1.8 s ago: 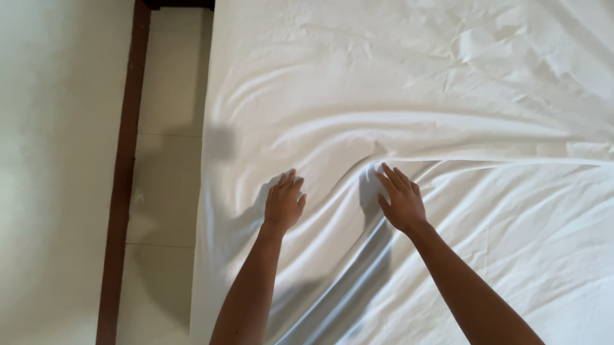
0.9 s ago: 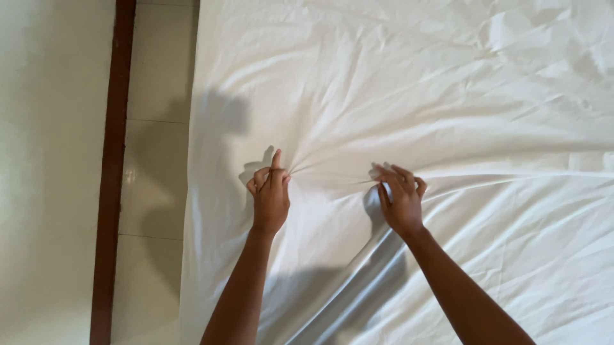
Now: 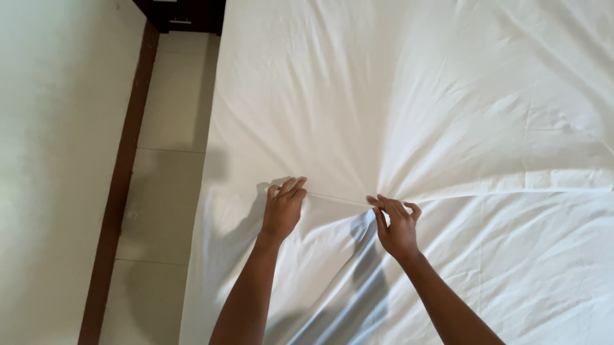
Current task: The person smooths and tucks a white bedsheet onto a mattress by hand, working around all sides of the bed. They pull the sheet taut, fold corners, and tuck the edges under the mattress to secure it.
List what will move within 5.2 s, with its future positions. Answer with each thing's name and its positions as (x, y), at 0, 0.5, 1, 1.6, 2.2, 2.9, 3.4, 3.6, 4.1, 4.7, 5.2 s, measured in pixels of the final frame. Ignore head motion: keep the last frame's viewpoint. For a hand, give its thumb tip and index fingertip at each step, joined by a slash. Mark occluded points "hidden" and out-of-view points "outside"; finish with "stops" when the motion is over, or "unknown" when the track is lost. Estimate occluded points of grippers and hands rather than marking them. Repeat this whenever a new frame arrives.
white bedsheet: (403, 172) (415, 171) (396, 172) (379, 164) (374, 160) (363, 160) (351, 174) (355, 173) (346, 180) (340, 192) (353, 212)
left hand: (297, 196)/(300, 197) (303, 205)/(308, 204) (307, 208)/(301, 182) (284, 224)/(285, 213) (240, 210)/(245, 201) (265, 223)/(267, 212) (238, 199)/(255, 180) (240, 196)/(250, 189) (208, 228)/(215, 220) (207, 239)/(213, 232) (204, 242)/(211, 233)
right hand: (377, 207)/(373, 207) (364, 220)/(369, 194) (335, 211)/(329, 197) (294, 224)/(290, 197) (295, 212)/(288, 202) (292, 215)/(282, 200) (289, 221)/(279, 207) (290, 221)/(279, 208) (284, 233)/(273, 220) (283, 241)/(275, 229) (276, 252)/(269, 240)

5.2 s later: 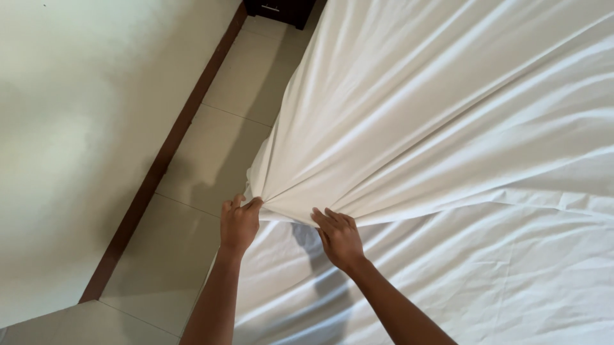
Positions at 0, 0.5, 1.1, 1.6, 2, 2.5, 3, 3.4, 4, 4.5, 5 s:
white bedsheet: (432, 177) (433, 193) (447, 210) (460, 221) (460, 221) (460, 221) (460, 221) (460, 221) (465, 207) (517, 175) (513, 156)
left hand: (253, 209)/(260, 202) (255, 209)/(263, 203) (300, 219)/(301, 206) (361, 240)/(362, 222) (379, 272)/(372, 240) (357, 259)/(360, 245) (372, 251)/(374, 238) (382, 238)/(385, 224) (400, 212)/(405, 201) (445, 189)/(450, 180) (472, 161)/(475, 151)
right hand: (318, 228)/(313, 216) (322, 231)/(317, 218) (385, 240)/(389, 216) (430, 265)/(438, 239) (410, 288)/(423, 255) (396, 270)/(394, 253) (411, 261)/(409, 245) (421, 250)/(420, 236) (440, 231)/(442, 218) (468, 197)/(484, 173) (491, 169)/(505, 146)

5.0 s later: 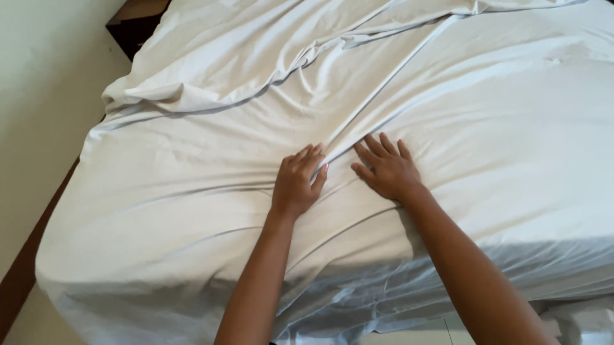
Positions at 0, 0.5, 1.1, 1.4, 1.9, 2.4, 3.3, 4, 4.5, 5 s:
white bedsheet: (341, 144) (336, 115) (341, 117) (341, 118) (342, 122) (343, 125) (354, 115) (360, 118) (353, 121) (362, 135)
left hand: (324, 167)/(323, 156) (338, 150)/(333, 130) (339, 138)/(337, 136) (340, 137)/(337, 137) (352, 140)/(354, 135) (362, 166)/(368, 148) (415, 180)/(421, 148) (425, 169)/(440, 143) (428, 164)/(437, 142) (434, 163)/(445, 148)
right hand: (354, 168)/(357, 143) (356, 140)/(360, 119) (359, 140)/(363, 121) (359, 139)/(364, 120) (366, 138)/(373, 106) (384, 166)/(380, 153) (445, 176)/(435, 140) (459, 178)/(447, 135) (458, 170)/(444, 135) (509, 142)/(507, 112)

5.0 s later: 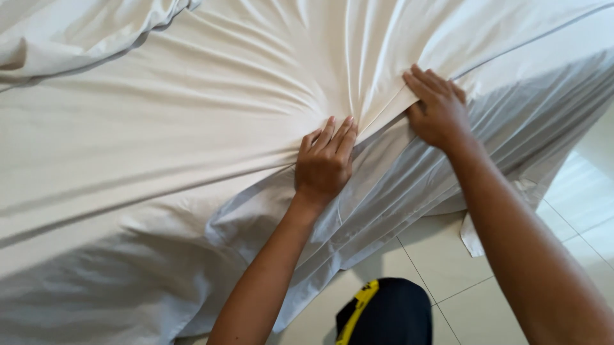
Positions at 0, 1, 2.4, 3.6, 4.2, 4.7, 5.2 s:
white bedsheet: (269, 129) (296, 139) (313, 138) (257, 174) (236, 188) (220, 196) (205, 209)
left hand: (347, 143)/(354, 124) (360, 151)/(363, 127) (288, 176)/(295, 157) (206, 210)/(206, 193) (200, 221)/(204, 205) (202, 222)/(204, 212) (162, 251)/(133, 233)
right hand: (415, 104)/(406, 73) (419, 139)/(421, 109) (377, 138)/(370, 119) (295, 166)/(262, 137) (213, 217)/(173, 192) (211, 211)/(171, 202) (197, 209)/(150, 204)

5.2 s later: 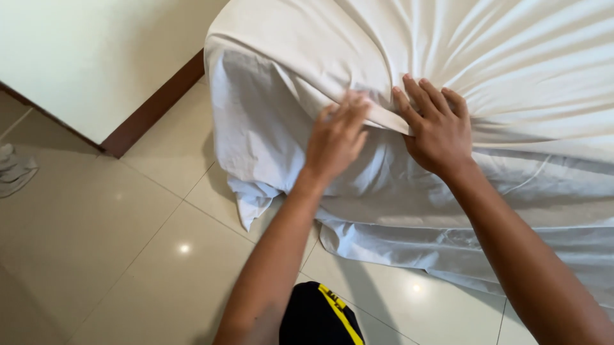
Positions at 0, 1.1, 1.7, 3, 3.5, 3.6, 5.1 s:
white bedsheet: (422, 125) (346, 104) (382, 99) (386, 103) (362, 106) (363, 105) (361, 81)
left hand: (365, 129)/(371, 100) (273, 141)/(278, 141) (280, 99)/(268, 65) (264, 54)/(268, 50) (240, 107)/(246, 96) (245, 115)/(249, 107) (306, 106)/(318, 87)
right hand: (413, 121)/(396, 90) (337, 133)/(340, 64) (385, 140)/(388, 78) (397, 144)/(402, 79) (391, 140)/(396, 78) (387, 140)/(396, 79) (398, 111)/(394, 77)

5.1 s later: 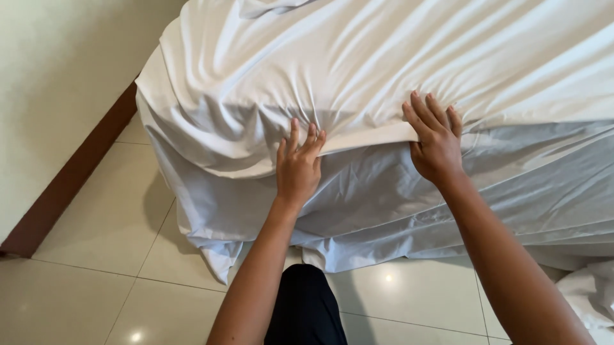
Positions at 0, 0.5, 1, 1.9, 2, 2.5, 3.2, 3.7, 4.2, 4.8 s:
white bedsheet: (369, 115) (354, 116) (365, 113) (393, 121) (396, 125) (410, 128) (476, 116) (495, 116) (500, 116) (507, 113)
left hand: (318, 154)/(325, 132) (362, 164)/(364, 131) (392, 163)/(407, 145) (488, 146)/(506, 134) (484, 147)/(506, 132) (485, 152)/(507, 142) outside outside outside outside
right hand: (415, 133)/(405, 103) (426, 148)/(408, 124) (471, 137)/(456, 107) (535, 157)/(537, 129) (565, 142)/(608, 96) outside/(612, 132) outside outside outside outside

